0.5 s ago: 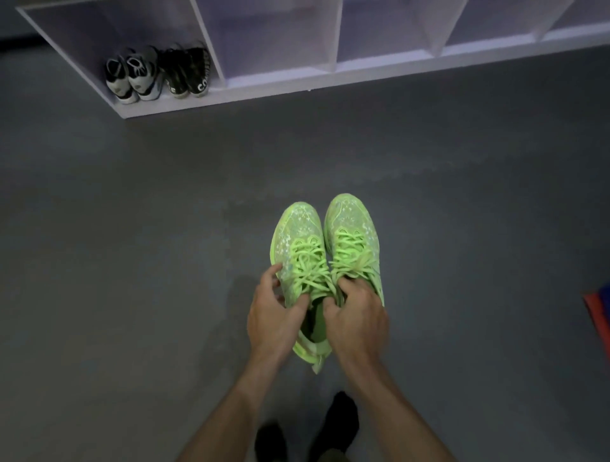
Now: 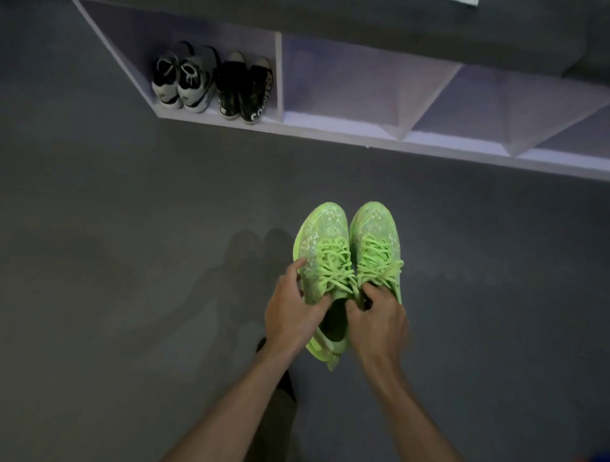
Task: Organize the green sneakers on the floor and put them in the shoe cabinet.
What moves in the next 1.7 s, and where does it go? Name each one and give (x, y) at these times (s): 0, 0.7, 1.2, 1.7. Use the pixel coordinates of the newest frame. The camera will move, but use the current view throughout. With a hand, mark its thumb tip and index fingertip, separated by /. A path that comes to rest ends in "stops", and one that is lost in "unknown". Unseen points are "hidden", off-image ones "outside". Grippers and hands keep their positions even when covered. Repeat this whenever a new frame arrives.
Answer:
neon green sneaker: (327, 276) (319, 100) (309, 97) (308, 94)
neon green sneaker: (377, 270) (352, 96) (333, 92) (329, 91)
left hand: (336, 287)/(310, 250) (324, 109)/(307, 98) (308, 102)/(298, 96) (304, 103)/(297, 102)
right hand: (352, 296)/(358, 298) (338, 117)/(339, 116) (319, 106)/(320, 105) (318, 105)/(319, 104)

